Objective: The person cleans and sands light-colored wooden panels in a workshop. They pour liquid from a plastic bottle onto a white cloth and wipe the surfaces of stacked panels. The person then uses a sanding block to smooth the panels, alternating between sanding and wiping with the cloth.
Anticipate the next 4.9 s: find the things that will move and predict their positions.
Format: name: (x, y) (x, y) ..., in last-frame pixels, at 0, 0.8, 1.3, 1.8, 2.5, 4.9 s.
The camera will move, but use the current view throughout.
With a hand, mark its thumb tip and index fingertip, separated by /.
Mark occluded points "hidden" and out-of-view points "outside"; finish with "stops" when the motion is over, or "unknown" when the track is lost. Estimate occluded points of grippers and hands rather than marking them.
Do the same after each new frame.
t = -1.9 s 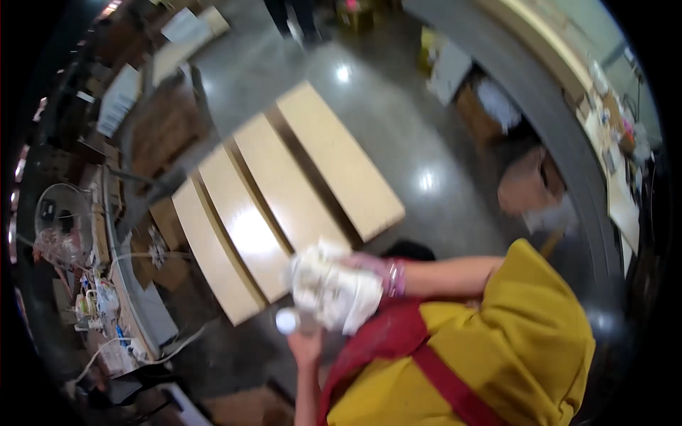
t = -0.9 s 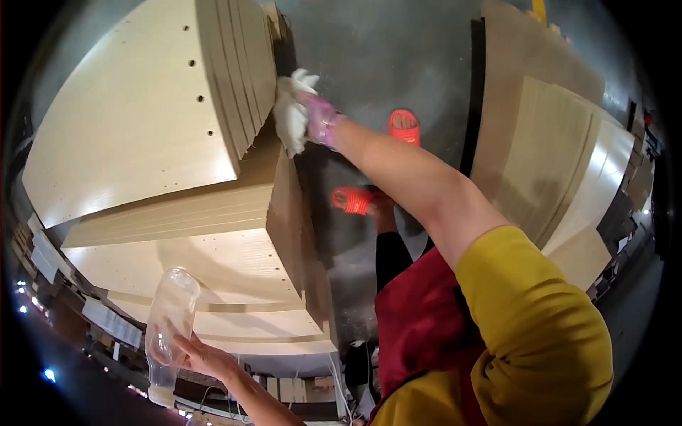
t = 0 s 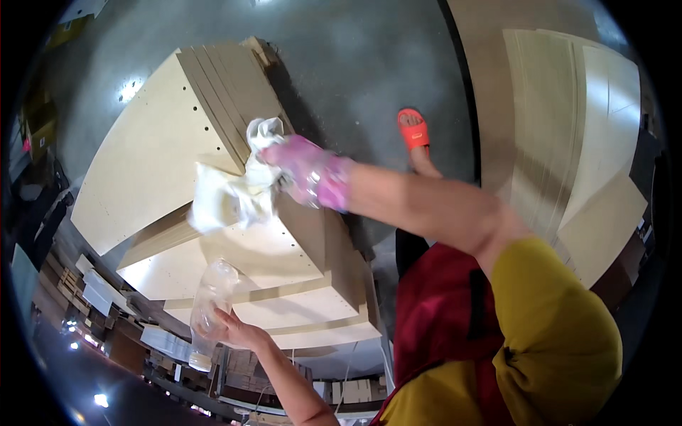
clear plastic bottle with white cap: (211, 313) (213, 314) (208, 318) (208, 312) (207, 321) (259, 359)
white cloth: (240, 183) (240, 13) (253, 37) (264, 158) (322, 133) (323, 250)
left hand: (214, 308)/(197, 319) (214, 314)/(198, 324) (207, 318)/(196, 315) (208, 314)/(197, 315) (209, 325)/(195, 314) (264, 360)/(246, 360)
right hand: (258, 152)/(254, 152) (267, 41)/(246, 13) (257, 49)/(259, 45) (262, 149)/(255, 147) (321, 122)/(321, 122) (328, 258)/(318, 256)

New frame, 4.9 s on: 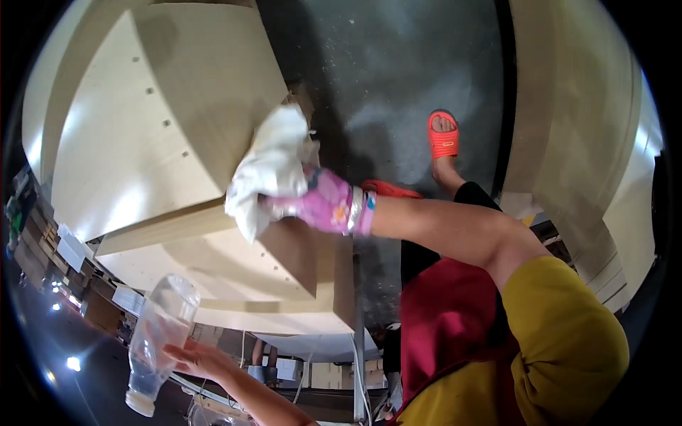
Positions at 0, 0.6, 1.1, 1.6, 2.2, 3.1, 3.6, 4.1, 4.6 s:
clear plastic bottle with white cap: (160, 341) (180, 328) (178, 329) (175, 321) (164, 311) (165, 296) (173, 336) (326, 396) (384, 351)
white cloth: (270, 168) (309, 96) (282, 160) (326, 186) (344, 181) (343, 182) (351, 293) (402, 267) (357, 241)
left hand: (161, 344)/(148, 338) (182, 337)/(167, 317) (177, 332)/(166, 313) (181, 334)/(159, 304) (176, 323)/(151, 324) (166, 310)/(150, 322) (179, 340)/(162, 343) (331, 396)/(318, 392) (392, 345)/(371, 342)
right hand: (276, 183)/(261, 180) (307, 127)/(299, 121) (334, 178)/(309, 155) (317, 190)/(314, 189) (335, 182)/(329, 179) (345, 203)/(340, 198) (383, 302)/(375, 286) (392, 252)/(387, 244) (347, 240)/(346, 230)

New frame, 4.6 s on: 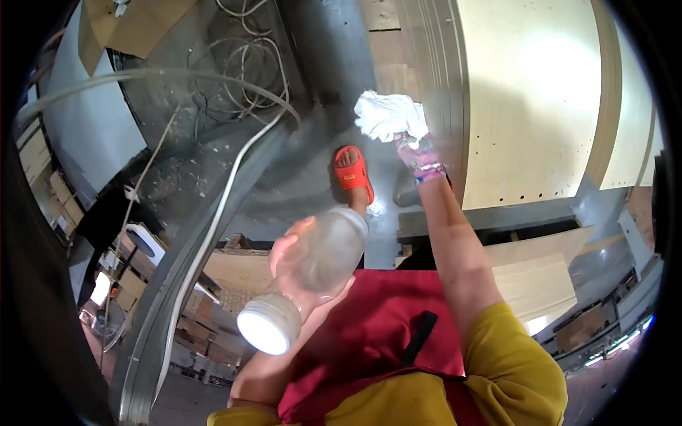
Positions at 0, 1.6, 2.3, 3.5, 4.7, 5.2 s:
clear plastic bottle with white cap: (307, 275) (348, 386) outside hidden hidden hidden
white cloth: (391, 116) (609, 206) (522, 388) hidden hidden hidden
left hand: (349, 279)/(298, 231) (379, 381)/(349, 357) unknown
right hand: (409, 107)/(401, 99) (607, 252)/(633, 223) (514, 379)/(517, 373) (548, 337)/(545, 330) unknown

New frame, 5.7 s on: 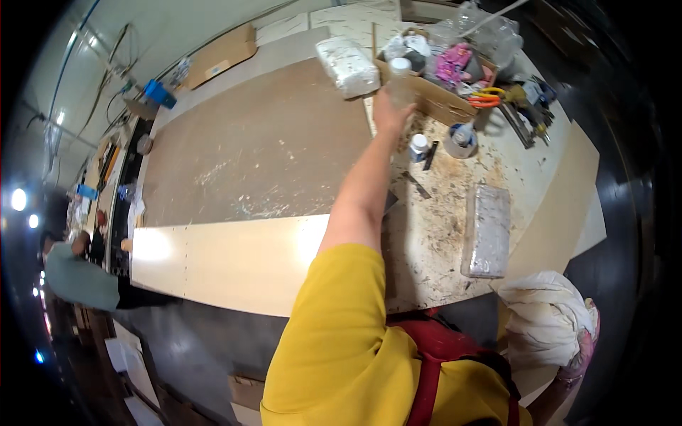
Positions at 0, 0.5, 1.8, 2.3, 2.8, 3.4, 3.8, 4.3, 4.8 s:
clear plastic bottle with white cap: (400, 91) (394, 112) stops
white cloth: (543, 317) (512, 134) (459, 157) stops
bunch of light wooden panels: (294, 423) (294, 423) (294, 423) (294, 423) (294, 423) (294, 423) (292, 411) (305, 389) (306, 384)
left hand: (414, 109)/(386, 89) (392, 287)/(388, 283) (324, 420)/(325, 418) outside outside outside outside/(396, 425) outside/(380, 418) outside/(378, 424)
right hand: (587, 329)/(589, 296) (543, 181)/(538, 152) (305, 330)/(272, 311) (268, 382)/(257, 381) (266, 370)/(267, 363) (229, 396)/(229, 391) (238, 409)/(235, 401) (237, 403)/(238, 397) (237, 395)/(237, 387)

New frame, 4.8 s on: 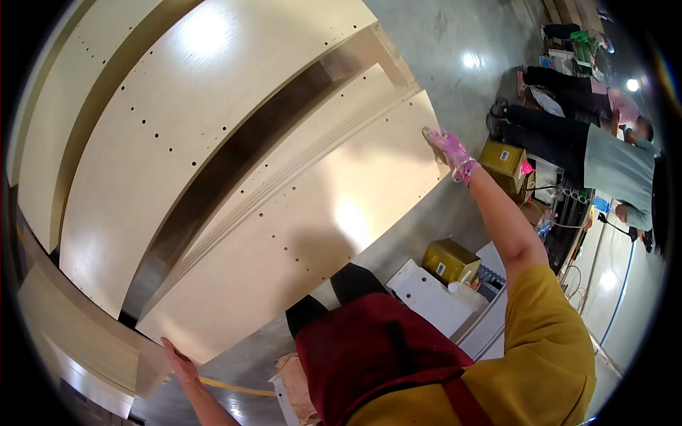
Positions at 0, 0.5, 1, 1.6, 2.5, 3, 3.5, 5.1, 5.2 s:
bunch of light wooden panels: (298, 236) (290, 242) (318, 303) (379, 343) (440, 399) (448, 382) (442, 357) (409, 342) (406, 340)
left hand: (161, 340)/(169, 328) (153, 337)/(164, 326) (151, 358)/(158, 356) (267, 339)/(208, 232) (553, 365)/(546, 354) (547, 346)/(541, 334) unknown
right hand: (423, 132)/(421, 135) (430, 137)/(420, 137) (473, 235)/(462, 231) (487, 384)/(477, 372) outside outside outside outside outside

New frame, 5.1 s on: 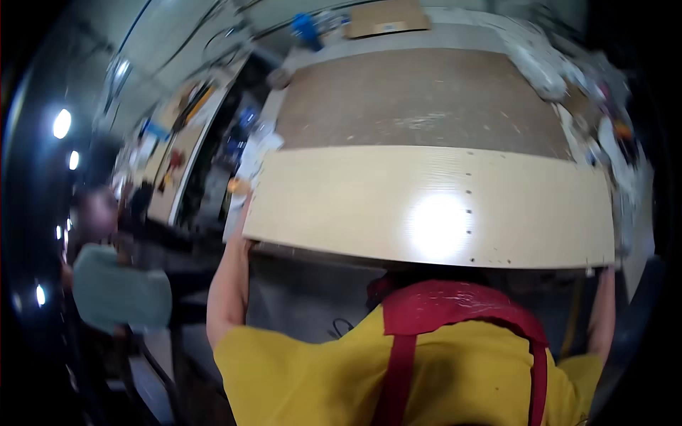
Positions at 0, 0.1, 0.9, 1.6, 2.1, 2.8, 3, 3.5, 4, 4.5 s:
bunch of light wooden panels: (442, 207) (441, 205) (422, 200) (375, 215) (366, 207) (369, 200) (378, 204) (438, 193) (451, 190) (521, 201)
right hand: (610, 192)/(601, 189) (612, 184)/(603, 183) (484, 104)/(476, 115) (321, 166)/(332, 172) (323, 159)/(330, 167) (326, 154)/(333, 163) (326, 155)/(333, 159) (368, 151)/(383, 147) (444, 188)/(439, 152) (555, 253)/(564, 210)

